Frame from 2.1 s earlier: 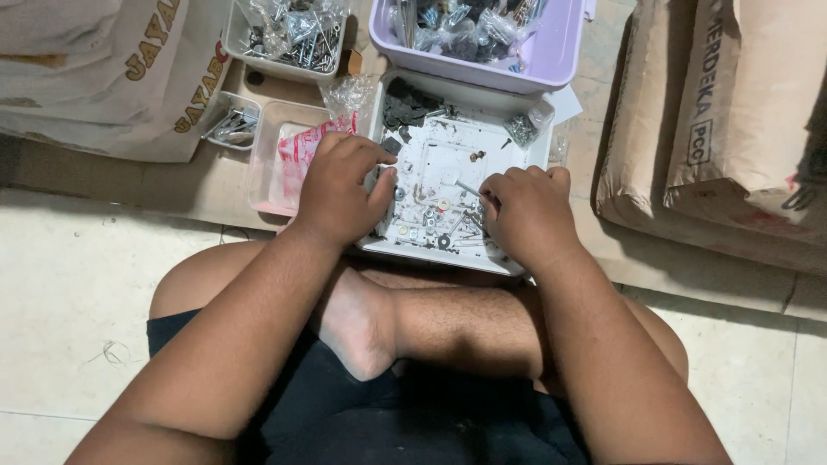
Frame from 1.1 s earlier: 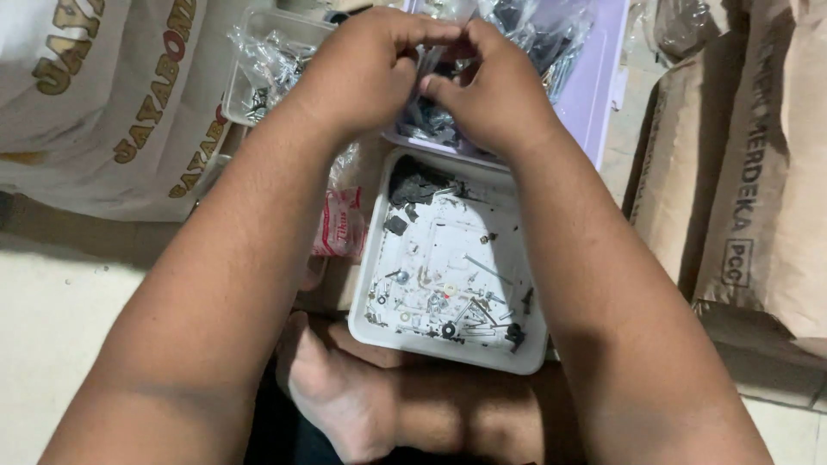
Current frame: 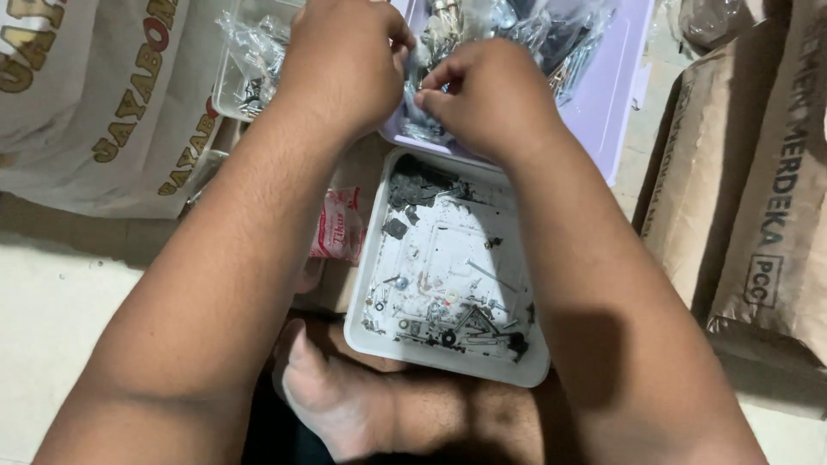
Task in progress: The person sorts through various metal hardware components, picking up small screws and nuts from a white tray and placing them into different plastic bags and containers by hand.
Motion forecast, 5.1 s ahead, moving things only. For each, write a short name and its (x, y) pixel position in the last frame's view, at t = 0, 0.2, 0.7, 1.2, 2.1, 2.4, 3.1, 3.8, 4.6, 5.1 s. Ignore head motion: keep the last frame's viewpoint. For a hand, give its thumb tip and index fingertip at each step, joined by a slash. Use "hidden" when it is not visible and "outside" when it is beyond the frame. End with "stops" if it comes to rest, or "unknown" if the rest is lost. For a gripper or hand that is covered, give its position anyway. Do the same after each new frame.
small clear bag of nails: hidden hidden (489, 69) (498, 209) (501, 254) (497, 260) (474, 240) (444, 92) hidden hidden
long silver nail: (491, 276) (491, 276) (491, 276) (491, 276) (513, 266) (508, 269) (511, 281) (513, 292) stops
left hand: (396, 56)/(403, 48) (396, 64)/(404, 53) (468, 95)/(475, 54) (486, 232)/(489, 190) (488, 271)/(488, 238) (495, 274)/(495, 238) (479, 257)/(478, 234) (426, 83)/(421, 75) (453, 321)/(444, 282) (450, 343)/(449, 321)
right hand: (430, 103)/(434, 97) (419, 121)/(436, 118) (500, 55)/(488, 59) (516, 311)/(522, 298) (520, 282)/(520, 267) (520, 280)/(516, 270) (509, 278)/(514, 246) (451, 90)/(450, 81) (554, 320)/(551, 296) (515, 326)/(512, 309)

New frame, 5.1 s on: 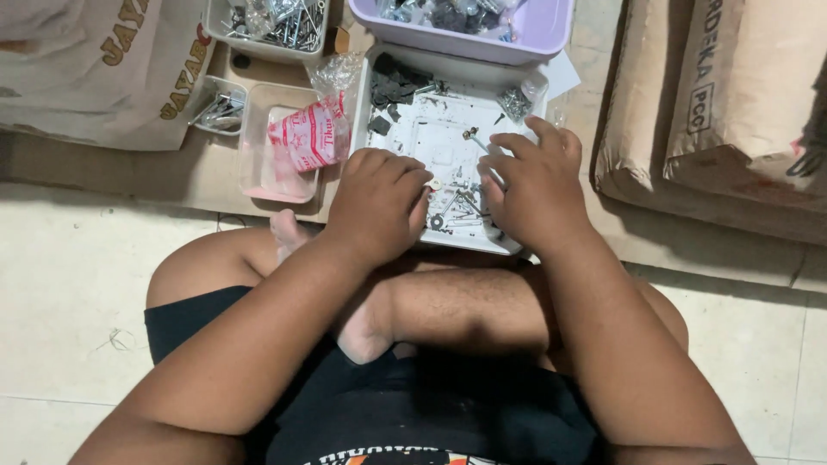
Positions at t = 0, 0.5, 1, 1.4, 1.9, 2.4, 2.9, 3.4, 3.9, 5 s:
red-printed pack of plastic bags: (309, 134) (309, 134) (309, 134) (309, 134) (321, 136) (326, 131) (324, 134) (326, 139) (321, 126) (314, 139)
left hand: (429, 189)/(427, 174) (392, 159)/(402, 145) (406, 175)/(408, 162) (347, 139)/(348, 118) (313, 176)/(295, 151) (304, 148)/(305, 129) (330, 145)/(319, 143) (332, 152)/(309, 148) (329, 139)/(321, 138) (320, 181)/(294, 169)
right hand: (489, 178)/(486, 167) (493, 201)/(489, 190) (483, 194)/(477, 175) (474, 192)/(474, 174) (472, 181)/(470, 169) (473, 179)/(473, 166) (455, 178)/(455, 168) (484, 175)/(482, 162) (461, 206)/(462, 188) (467, 199)/(470, 185)

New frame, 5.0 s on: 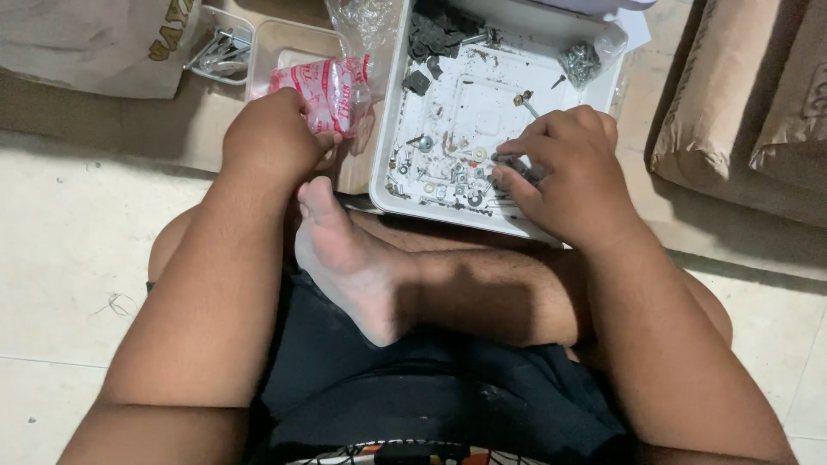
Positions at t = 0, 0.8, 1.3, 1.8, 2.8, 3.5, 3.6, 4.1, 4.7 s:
clear plastic bag: hidden (360, 98) (472, 163) (468, 147) (469, 135) (464, 156) (479, 158) (493, 135) (418, 82)
left hand: (329, 143)/(300, 128) (349, 106)/(337, 99) (431, 156)/(429, 144) (431, 133)/(421, 93) (456, 168)/(455, 163) (434, 148)/(443, 135) (450, 156)/(461, 134) (488, 128)/(460, 178) (426, 113)/(405, 133)
right hand: (498, 172)/(502, 157) (499, 166)/(502, 142) (516, 157)/(510, 149) (520, 144)/(526, 157) (486, 164)/(499, 168) (478, 188)/(477, 197) (506, 169)/(501, 192) (493, 174)/(519, 117) (632, 114)/(637, 94)

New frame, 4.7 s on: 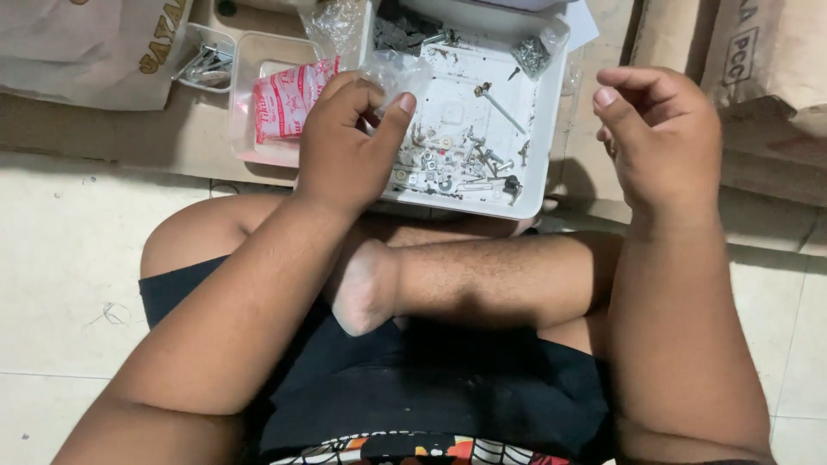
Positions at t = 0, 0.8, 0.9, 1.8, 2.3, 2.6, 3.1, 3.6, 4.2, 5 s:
clear plastic bag: (393, 78) (388, 110) (386, 120) (391, 114) (396, 117) (397, 117) (397, 119) (390, 115) (366, 108) hidden
left hand: (402, 106)/(384, 126) (388, 143)/(368, 136) (391, 151)/(374, 142) (398, 145)/(383, 143) (403, 145)/(387, 146) (406, 146)/(388, 144) (406, 146)/(388, 146) (398, 147)/(387, 136) (381, 135)/(371, 126) (284, 123)/(252, 86)
right hand: (600, 98)/(603, 80) (559, 169)/(557, 142) (558, 148)/(555, 127) (533, 160)/(542, 150) (546, 141)/(559, 142) (559, 184)/(558, 158) (539, 187)/(541, 184) (519, 167)/(527, 160) (458, 183)/(447, 164) (343, 120)/(338, 101)

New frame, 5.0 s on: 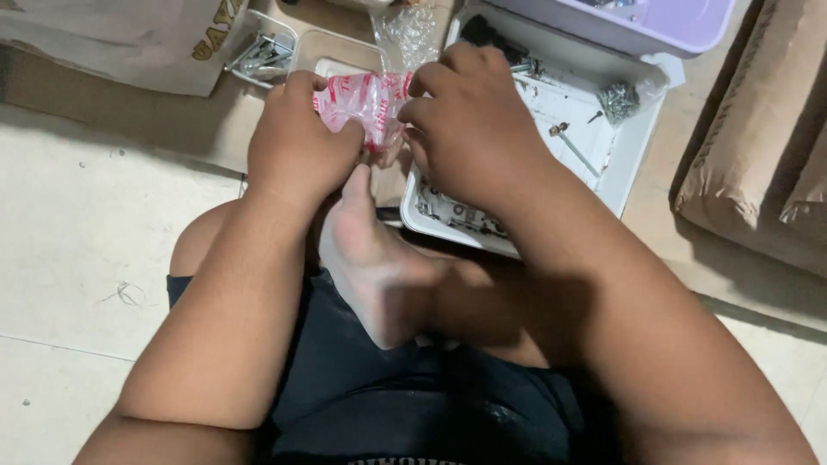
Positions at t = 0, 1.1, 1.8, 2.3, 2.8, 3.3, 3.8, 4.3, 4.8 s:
red-printed pack of plastic bags: (362, 103) (348, 83) (346, 80) (355, 77) (378, 90) (378, 110) stops
clear plastic bag: hidden hidden hidden (382, 67) (481, 33) (540, 180) (561, 200) (537, 195) (538, 171)
left hand: (345, 128)/(316, 85) (341, 97)/(347, 92) (329, 92)/(339, 74) (380, 123)/(369, 75) (364, 126)/(357, 108) (511, 225)/(528, 137) (487, 208)/(486, 200) (456, 216)/(466, 181) (436, 155)/(446, 125)
right hand: (413, 137)/(411, 117) (375, 102)/(387, 102) (376, 90)/(378, 91) (393, 62)/(402, 60) (554, 19)/(569, 16) (650, 167)/(641, 169) (686, 151)/(693, 145) (630, 161)/(641, 136) (657, 149)/(649, 146)

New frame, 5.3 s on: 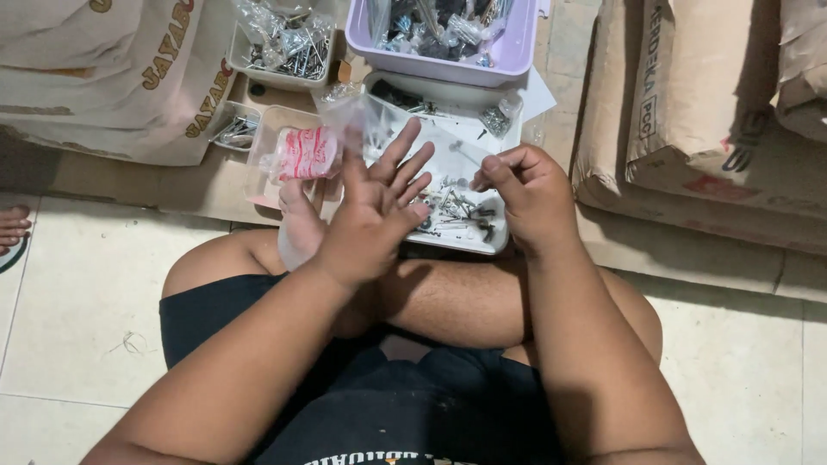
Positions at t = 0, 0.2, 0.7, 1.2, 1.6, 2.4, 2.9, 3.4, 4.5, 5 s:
clear plastic bag: (420, 145) (422, 152) (444, 215) (459, 237) (445, 208) (439, 201) (429, 200) (432, 202) (435, 198) (427, 207)
left hand: (427, 211)/(354, 118) (427, 189)/(331, 104) (456, 230)/(443, 209) (434, 233)/(441, 212) (417, 206)/(435, 196) (433, 211)/(416, 177) (416, 201)/(408, 170) (421, 209)/(414, 182) (441, 221)/(436, 198) (413, 197)/(404, 158)
right hand: (488, 160)/(495, 170) (469, 193)/(481, 182) (440, 200)/(460, 218) (437, 220)/(469, 228) (465, 201)/(473, 199) (462, 185)/(453, 172) (450, 185)/(448, 187) (449, 187)/(445, 180) (442, 217)/(444, 185) (450, 205)/(438, 206)

